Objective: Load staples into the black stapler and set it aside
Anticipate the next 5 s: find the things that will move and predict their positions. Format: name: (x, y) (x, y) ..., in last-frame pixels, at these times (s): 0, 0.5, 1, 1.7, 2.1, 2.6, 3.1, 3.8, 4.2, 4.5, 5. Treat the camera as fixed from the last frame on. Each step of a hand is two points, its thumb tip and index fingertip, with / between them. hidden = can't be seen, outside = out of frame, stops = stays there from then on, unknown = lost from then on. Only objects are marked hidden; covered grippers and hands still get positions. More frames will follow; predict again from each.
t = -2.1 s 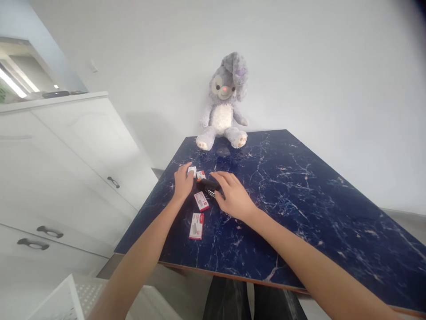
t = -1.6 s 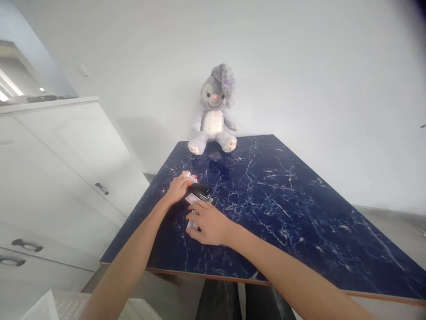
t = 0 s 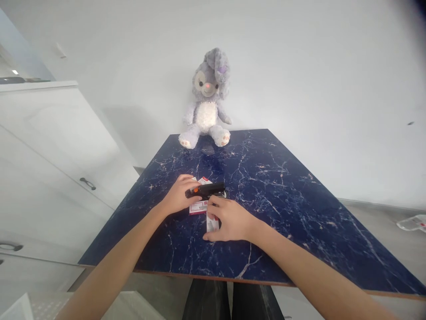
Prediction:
black stapler: (208, 189) (210, 189) (213, 188) (211, 187) (211, 184) (214, 181) (221, 182) stops
red and white staple box: (212, 223) (215, 217) (215, 217) (215, 217) (215, 217) (218, 197) (212, 192) (205, 193) (204, 186) (206, 186) (215, 194)
left hand: (201, 198)/(203, 186) (195, 192)/(196, 187) (196, 191)/(198, 188) (197, 191)/(198, 189) (198, 191)/(199, 187) (201, 191)/(205, 188) (203, 190)/(200, 187) (199, 187)/(200, 187) (197, 183)/(196, 183) (196, 182)/(196, 182) (192, 178)/(198, 179)
right hand: (207, 239)/(213, 222) (229, 191)/(232, 195) (225, 196)/(227, 196) (230, 193)/(226, 185) (234, 197)/(231, 197) (221, 204)/(218, 194) (219, 198)/(216, 185) (222, 199)/(218, 187) (227, 195)/(226, 188) (230, 194)/(227, 183) (229, 195)/(229, 182)

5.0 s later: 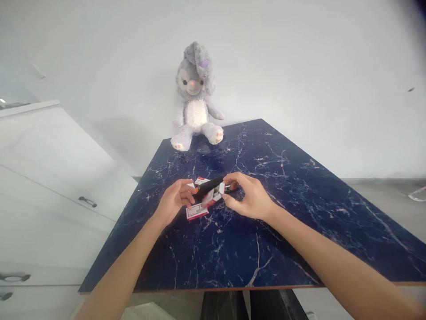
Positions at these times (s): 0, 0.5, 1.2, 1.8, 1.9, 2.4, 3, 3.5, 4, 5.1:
red and white staple box: (212, 198) (215, 201) (198, 191) (205, 195) (205, 195) (202, 191) (208, 200) (218, 217) stops
silver strip of staples: hidden hidden hidden hidden hidden (232, 173) (232, 176) (226, 180) (211, 203) (230, 184)
left hand: (186, 185)/(193, 184) (214, 217)/(216, 193) (195, 197)/(190, 181) (204, 206)/(199, 190) (204, 206)/(199, 190) (199, 201)/(193, 187) (205, 210)/(202, 195) (210, 210)/(212, 193) (208, 207)/(210, 201) (199, 200)/(207, 195)
right hand: (226, 197)/(225, 183) (224, 195)/(223, 183) (220, 204)/(214, 194) (221, 198)/(220, 199) (222, 198)/(221, 200) (233, 176)/(235, 172) (237, 180)/(235, 178) (236, 183)/(232, 184) (222, 202)/(223, 204) (236, 184)/(234, 186)

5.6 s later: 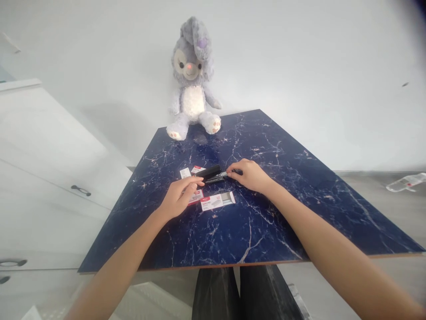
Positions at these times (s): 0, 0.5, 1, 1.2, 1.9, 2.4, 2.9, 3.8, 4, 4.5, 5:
red and white staple box: (214, 202) (214, 202) (214, 202) (214, 202) (214, 202) (214, 202) (216, 201) (205, 182) (207, 194) (216, 212) (216, 212)
left hand: (195, 184)/(203, 179) (198, 185)/(204, 182) (199, 186)/(204, 182) (200, 187)/(206, 183) (199, 187)/(205, 183) (200, 188)/(206, 184) (205, 209)/(212, 191) (205, 196)/(205, 182) (207, 207)/(210, 188) (193, 191)/(194, 185) (196, 186)/(198, 177)
right hand: (230, 173)/(228, 174) (230, 170)/(227, 171) (231, 170)/(227, 171) (231, 171)/(227, 172) (232, 171)/(227, 173) (231, 174)/(224, 172) (231, 191)/(232, 190) (215, 181)/(212, 178) (216, 182)/(214, 181) (234, 166)/(234, 166) (242, 165)/(240, 161)

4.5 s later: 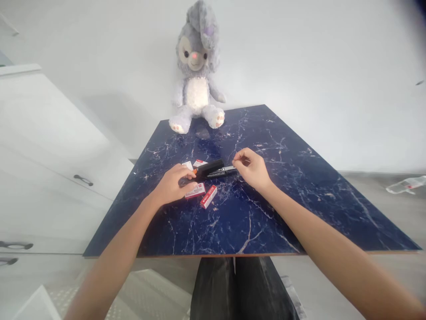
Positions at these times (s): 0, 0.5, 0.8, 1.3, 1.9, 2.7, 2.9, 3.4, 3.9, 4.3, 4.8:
red and white staple box: (209, 196) (209, 196) (209, 196) (209, 196) (209, 196) (209, 196) (209, 196) (219, 207) (218, 196) (221, 184) (208, 194)
red and white staple box: (196, 190) (196, 190) (196, 190) (196, 190) (196, 190) (196, 190) (196, 190) (196, 190) (196, 190) (193, 205) (200, 202)
small white box: (187, 165) (187, 165) (187, 165) (187, 165) (196, 167) (202, 172) (198, 172) (195, 171) stops
left hand: (195, 185)/(196, 179) (198, 180)/(200, 172) (197, 181)/(200, 165) (198, 182)/(199, 166) (207, 187)/(207, 166) (197, 178)/(200, 166) (194, 173)/(198, 164) (196, 180)/(198, 170) (198, 180)/(199, 171) (180, 207)/(180, 196) (201, 205)/(206, 194)
right hand: (236, 162)/(236, 162) (244, 161)/(242, 157) (238, 170)/(232, 160) (226, 180)/(220, 161) (225, 177)/(222, 154) (214, 183)/(214, 164) (218, 190)/(216, 189) (220, 212)/(210, 201) (221, 206)/(214, 195) (220, 193)/(217, 183) (215, 202)/(210, 194)

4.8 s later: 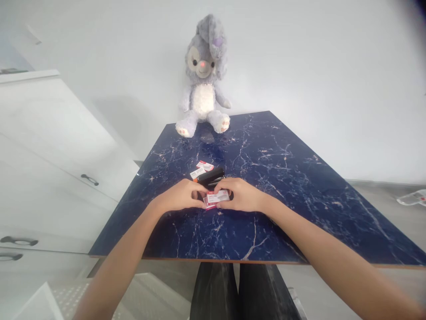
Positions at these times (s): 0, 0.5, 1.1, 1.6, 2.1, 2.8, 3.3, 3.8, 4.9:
black stapler: (211, 176) (211, 176) (211, 176) (216, 175) (218, 182) (218, 182) (218, 182) hidden (223, 182)
red and white staple box: (218, 196) (221, 195) (221, 192) (217, 195) (233, 189) (236, 169) (229, 172) (201, 184) (213, 185)
red and white staple box: (208, 204) (214, 203) (220, 199) (217, 201) (228, 198) (231, 175) (225, 177) (200, 190) (214, 194)
red and white staple box: (205, 165) (205, 165) (205, 165) (205, 165) (205, 165) (205, 165) (204, 182) hidden (214, 198)
small white box: (198, 173) (198, 173) (200, 171) (201, 172) (199, 174) (187, 171) (179, 169) stops
left hand: (207, 207)/(212, 196) (211, 207)/(217, 194) (198, 179)/(199, 177) (208, 182)/(206, 179) (202, 178)/(203, 174) (199, 168)/(198, 162) (206, 196)/(207, 164) (204, 201)/(203, 162) (214, 197)/(210, 162)
right hand: (220, 205)/(216, 197) (229, 201)/(220, 194) (231, 197)/(223, 192) (210, 204)/(220, 190) (235, 202)/(235, 194) (236, 179)/(240, 171) (231, 184)/(236, 176) (204, 195)/(204, 185) (219, 172)/(222, 176)

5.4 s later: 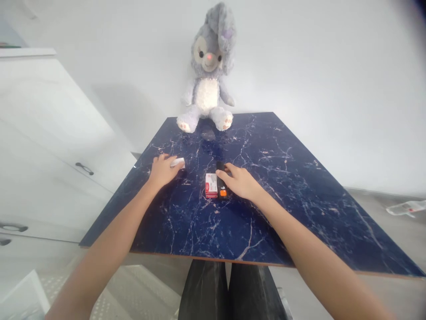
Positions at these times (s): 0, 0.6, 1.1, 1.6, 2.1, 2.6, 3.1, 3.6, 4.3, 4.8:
black stapler: (222, 180) (222, 180) (222, 181) (222, 181) (222, 181) (223, 181) (271, 164) (294, 146) stops
red and white staple box: (211, 184) (211, 184) (211, 184) (211, 184) (211, 184) (211, 187) (260, 165) (284, 147) stops
red and white staple box: (211, 194) (211, 194) (211, 194) (211, 194) (211, 194) (211, 195) (258, 172) (282, 153) stops
red and white staple box: (211, 196) (211, 196) (211, 196) (211, 196) (211, 196) (211, 198) (258, 175) (281, 156) stops
small white box: (178, 163) (198, 168) (196, 175) (206, 169) (210, 171) (210, 171) (260, 154) (282, 139) stops
left hand: (182, 161)/(179, 155) (196, 170)/(194, 159) (197, 169)/(202, 163) (201, 177)/(205, 165) (202, 175)/(209, 168) (209, 204)/(211, 165) (259, 179)/(258, 149) (288, 160)/(278, 136) (224, 163)/(225, 153) (244, 175)/(242, 167)
right hand: (218, 171)/(221, 174) (219, 170)/(222, 175) (218, 171)/(223, 176) (218, 170)/(223, 175) (218, 171)/(222, 175) (219, 171)/(222, 174) (273, 153)/(277, 163) (297, 135)/(297, 140) (259, 158)/(260, 163) (242, 168)/(248, 170)

